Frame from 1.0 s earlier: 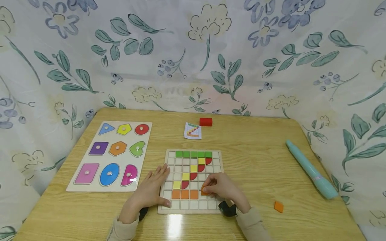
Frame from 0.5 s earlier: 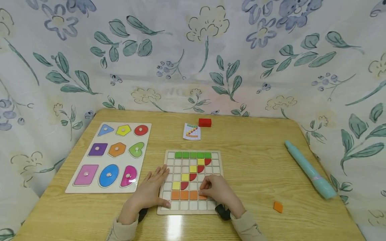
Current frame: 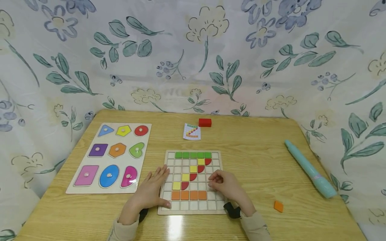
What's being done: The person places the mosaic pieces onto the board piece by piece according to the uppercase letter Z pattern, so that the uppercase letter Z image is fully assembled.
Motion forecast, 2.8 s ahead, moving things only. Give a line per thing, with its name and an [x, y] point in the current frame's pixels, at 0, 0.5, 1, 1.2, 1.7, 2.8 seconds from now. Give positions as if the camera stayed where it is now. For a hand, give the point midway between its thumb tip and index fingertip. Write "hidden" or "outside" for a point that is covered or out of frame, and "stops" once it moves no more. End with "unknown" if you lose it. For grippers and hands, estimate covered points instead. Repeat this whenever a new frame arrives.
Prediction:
orange square mosaic tile: [279, 206] [279, 206] [279, 206] [278, 205] [267, 187] [225, 175]
right hand: [206, 183] [247, 175] [277, 191] [276, 199] [260, 185] [223, 173]

